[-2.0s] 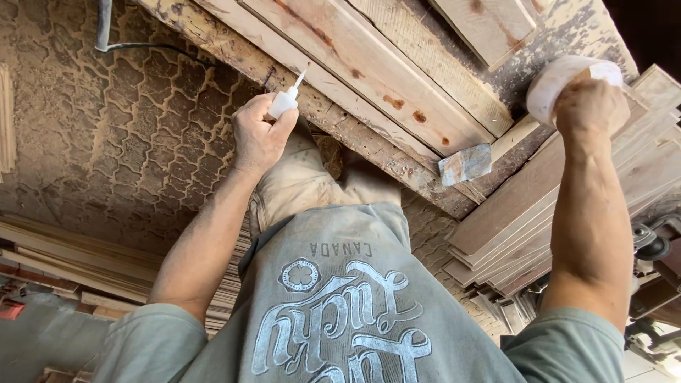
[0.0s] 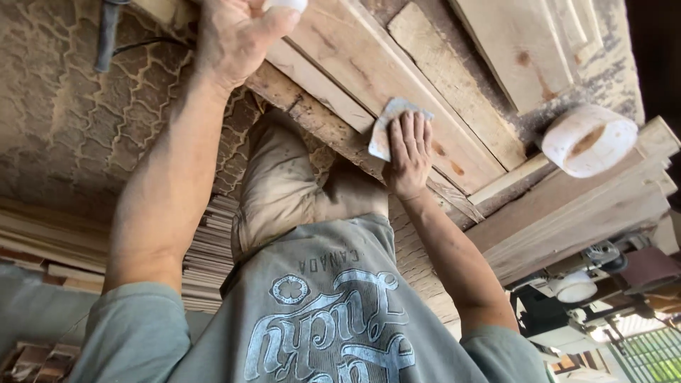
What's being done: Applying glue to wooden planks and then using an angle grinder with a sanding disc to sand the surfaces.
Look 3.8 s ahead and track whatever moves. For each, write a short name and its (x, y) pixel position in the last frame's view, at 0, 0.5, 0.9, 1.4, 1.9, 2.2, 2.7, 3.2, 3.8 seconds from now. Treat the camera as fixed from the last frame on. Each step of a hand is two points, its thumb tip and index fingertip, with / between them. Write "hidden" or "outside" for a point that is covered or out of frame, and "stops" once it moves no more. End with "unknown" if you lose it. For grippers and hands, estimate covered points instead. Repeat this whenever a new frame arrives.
small white glue bottle: hidden (291, 9) (283, 55) (275, 100) (321, 140) (335, 151) (385, 180) (401, 188) (330, 42)
worn blue-grey sandpaper piece: (394, 126) (391, 129) (278, 48) (473, 185) (467, 173) (462, 173) (456, 170) (469, 185) (479, 200)
long pale plank with reddish streak: (378, 85) (378, 85) (378, 85) (378, 85) (378, 85) (378, 85) (378, 85) (378, 85) (399, 117)
right hand: (387, 139)/(388, 114) (387, 142)/(389, 123) (300, 74)/(288, 36) (467, 200)/(479, 185) (462, 202)/(478, 182) (460, 203)/(474, 185) (457, 203)/(471, 188) (455, 219)/(486, 207) (457, 175)/(472, 180)

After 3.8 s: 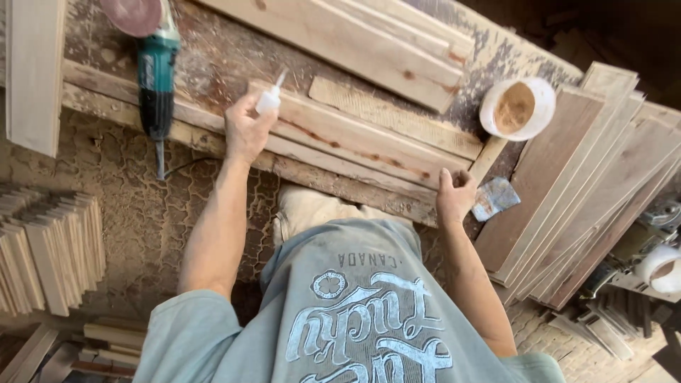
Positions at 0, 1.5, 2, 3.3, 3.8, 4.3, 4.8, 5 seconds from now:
small white glue bottle: (269, 100) hidden (408, 129) (244, 132) (257, 101) (244, 106) (253, 113) (254, 108)
long pale plank with reddish streak: (356, 138) (398, 61) stops
short brown wooden plank: (537, 176) (537, 176) (560, 173) (362, 134) (345, 124) (347, 125) (351, 140) (349, 138)
right hand: (442, 168)/(462, 169) (486, 178)/(501, 170) (534, 234)/(562, 240) (402, 165)/(426, 159) (405, 160)/(414, 137) (419, 168)/(430, 147) (439, 170)/(458, 162) (451, 170)/(463, 159)

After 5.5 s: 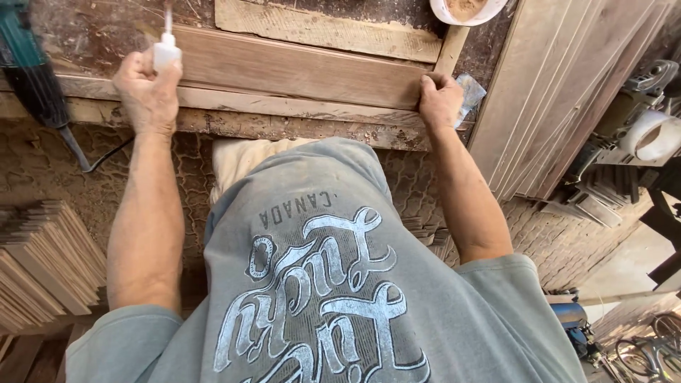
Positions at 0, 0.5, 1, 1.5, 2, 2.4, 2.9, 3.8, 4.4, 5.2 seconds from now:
small white glue bottle: (167, 54) (144, 81) (123, 84) (113, 25) (99, 19) (89, 55) (104, 73) (161, 84) (150, 85) (125, 76)
left hand: (171, 59)/(155, 79) (155, 90)/(144, 85) (134, 94)/(125, 79) (122, 35)/(114, 39) (112, 30)/(101, 42) (94, 61)/(94, 53) (110, 76)/(108, 77) (165, 90)/(162, 107) (155, 88)/(148, 107) (129, 77)/(126, 97)
right hand: (425, 80)/(423, 76) outside (313, 35)/(310, 43) (193, 96)/(195, 40) (185, 106)/(188, 51) (177, 108)/(160, 65) (172, 119)/(150, 71) (281, 104)/(286, 56) (277, 97)/(280, 53) (293, 70)/(305, 42)

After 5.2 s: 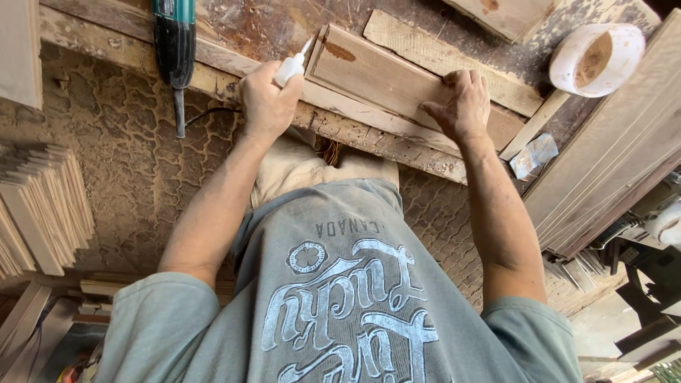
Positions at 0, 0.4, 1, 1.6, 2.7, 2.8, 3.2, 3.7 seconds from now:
small white glue bottle: (291, 68) (261, 94) (311, 97) (473, 140) (471, 154) (496, 168) (547, 192) (599, 129)
short brown wooden plank: (410, 87) (409, 84) outside hidden hidden hidden hidden hidden
left hand: (291, 70)/(284, 89) (281, 105)/(278, 95) (295, 101)/(283, 86) (446, 137)/(446, 113) (445, 158)/(452, 137) (461, 168)/(469, 140) (480, 177)/(498, 154) (345, 155)/(321, 136)
right hand: (422, 103)/(447, 84) (437, 106)/(444, 96) outside (521, 144)/(539, 131) (541, 177)/(585, 174) (539, 174)/(571, 173) (492, 170)/(505, 155) (546, 109)/(585, 108)

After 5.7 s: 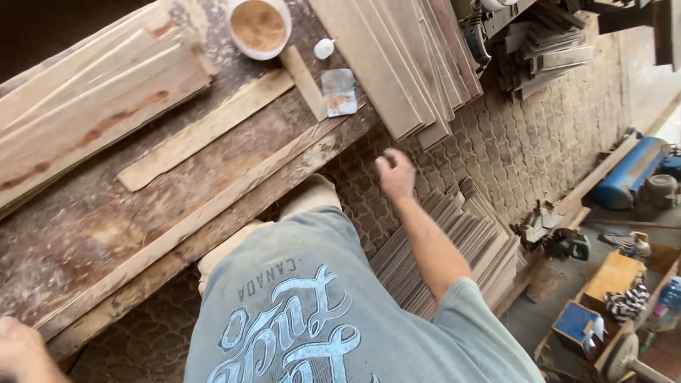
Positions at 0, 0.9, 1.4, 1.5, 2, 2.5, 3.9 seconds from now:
long pale plank with reddish streak: (85, 130) (85, 130) hidden hidden hidden (15, 129) (170, 212)
olive angle grinder with sanding disc: (468, 16) (479, 21) (454, 130) (418, 153) (166, 330) outside (132, 374)
left hand: outside/(13, 330) (292, 237)/(276, 244) (276, 251)/(263, 245) (291, 246)/(276, 235) (188, 338)/(147, 333) (270, 372)/(257, 362) (184, 369)/(133, 369)
right hand: (381, 161)/(385, 153) (492, 94)/(515, 99) (438, 215)/(461, 211) (419, 225)/(431, 217) (287, 329)/(284, 299) (84, 76)/(55, 61) (245, 240)/(231, 214)

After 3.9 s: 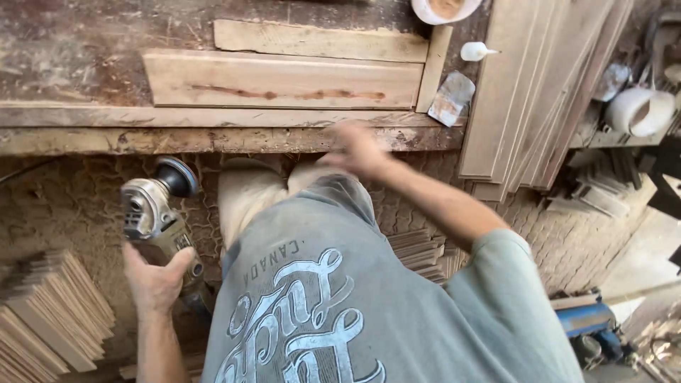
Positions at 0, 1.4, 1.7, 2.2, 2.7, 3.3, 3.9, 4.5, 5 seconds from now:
olive angle grinder with sanding disc: (162, 232) (155, 139) (315, 141) (157, 123) (360, 127) (385, 124) (131, 135) (125, 142) (273, 127)
left hand: (201, 251)/(145, 225) (189, 206)/(219, 228) (307, 204)/(296, 213) (187, 196)/(222, 219) (312, 185)/(303, 203) (330, 191)/(320, 200) (178, 197)/(201, 218) (183, 200)/(206, 222) (258, 188)/(249, 209)
right hand: (322, 163)/(322, 131) (144, 164)/(155, 145) (309, 159)/(308, 147) (149, 172)/(157, 147) (298, 161)/(308, 140) (332, 156)/(334, 140) (136, 170)/(143, 149) (139, 170)/(154, 148) (227, 156)/(238, 134)

